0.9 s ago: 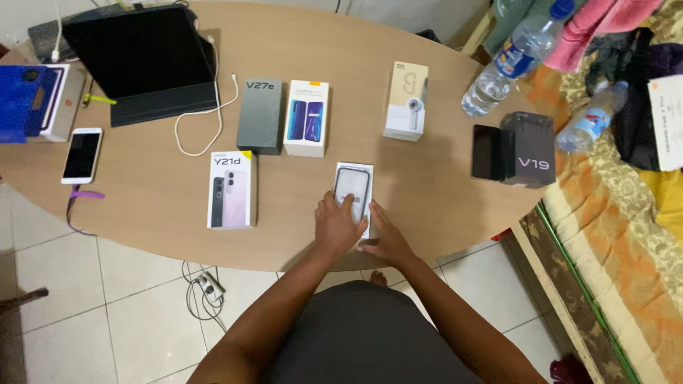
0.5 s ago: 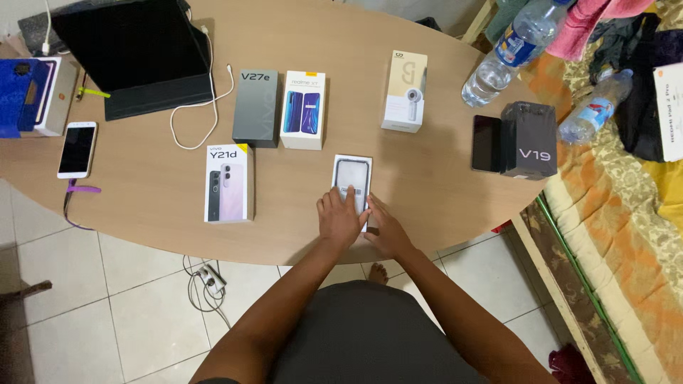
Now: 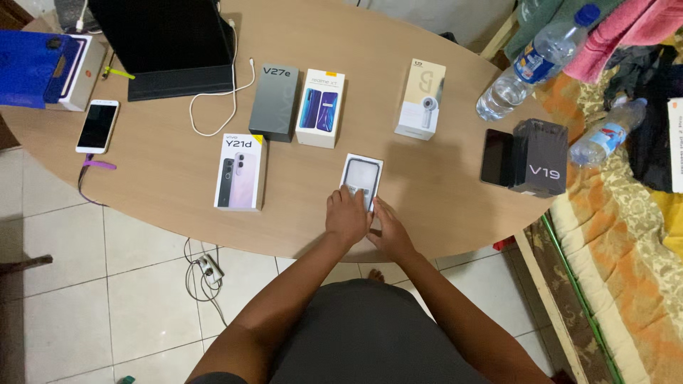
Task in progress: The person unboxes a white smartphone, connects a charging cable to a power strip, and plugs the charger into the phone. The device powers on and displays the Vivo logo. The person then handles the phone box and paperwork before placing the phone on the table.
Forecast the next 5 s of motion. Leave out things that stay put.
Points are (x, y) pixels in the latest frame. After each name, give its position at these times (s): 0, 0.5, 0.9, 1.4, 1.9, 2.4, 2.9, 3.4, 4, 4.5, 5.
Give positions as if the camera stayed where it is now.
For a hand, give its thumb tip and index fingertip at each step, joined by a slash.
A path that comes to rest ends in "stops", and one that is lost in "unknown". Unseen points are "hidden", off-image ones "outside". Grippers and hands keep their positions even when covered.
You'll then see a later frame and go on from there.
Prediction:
dark phone case with yellow sticker: (360, 185) (347, 173) (337, 180) (346, 178) (344, 181) (350, 179) (348, 180) (347, 180) (342, 174) (355, 172) (368, 168)
white phone box base tray: (359, 190) (359, 191) (358, 190) (349, 186) (344, 185) (349, 183) (348, 184) (347, 181) (342, 175) (355, 175) (369, 169)
white Vivo Y21d box lid: (240, 172) (240, 172) (240, 172) (240, 172) (240, 172) (240, 172) (240, 172) (233, 168) (255, 183) (255, 183) (264, 180)
left hand: (369, 214)/(357, 195) (342, 194)/(340, 196) (344, 202)/(326, 179) (354, 209)/(344, 182) (356, 209)/(341, 183) (358, 213)/(353, 186) (358, 234)/(348, 196) (282, 187)/(250, 163) (340, 221)/(316, 179) (358, 219)/(336, 173) (286, 206)/(256, 180)
right hand: (366, 234)/(374, 198) (365, 229)/(370, 197) (353, 236)/(364, 199) (350, 227)/(362, 192) (349, 226)/(362, 193) (354, 222)/(358, 186) (357, 230)/(356, 187) (368, 208)/(376, 178) (357, 182)/(358, 171) (385, 173)/(354, 169) (399, 156)/(351, 154)

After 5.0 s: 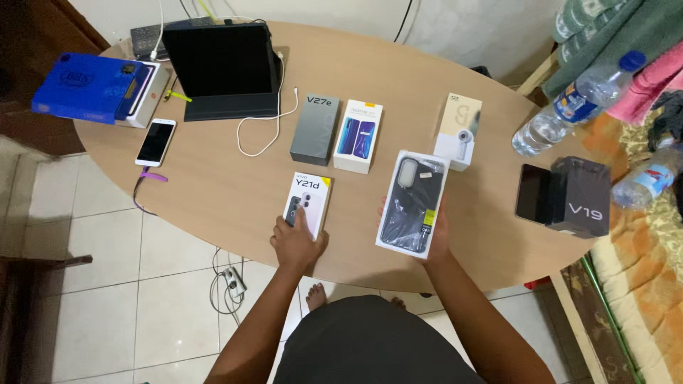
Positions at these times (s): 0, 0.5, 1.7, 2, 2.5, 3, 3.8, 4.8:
white Vivo Y21d box lid: (306, 206) (386, 204) (395, 204) (378, 204) (371, 202) (450, 242) (513, 180) (509, 172)
left hand: (324, 233)/(297, 206) (400, 245)/(369, 191) (382, 216)/(367, 192) (359, 200)/(361, 200) (355, 194)/(359, 199) (429, 254)/(426, 223) (496, 185)/(493, 167) (497, 182)/(496, 164)
right hand: (445, 196)/(396, 190) (432, 201)/(396, 191) (430, 197)/(395, 191) (390, 205)/(384, 201) (383, 202)/(379, 202) (455, 251)/(461, 240) (510, 217)/(525, 188) (502, 213)/(513, 185)

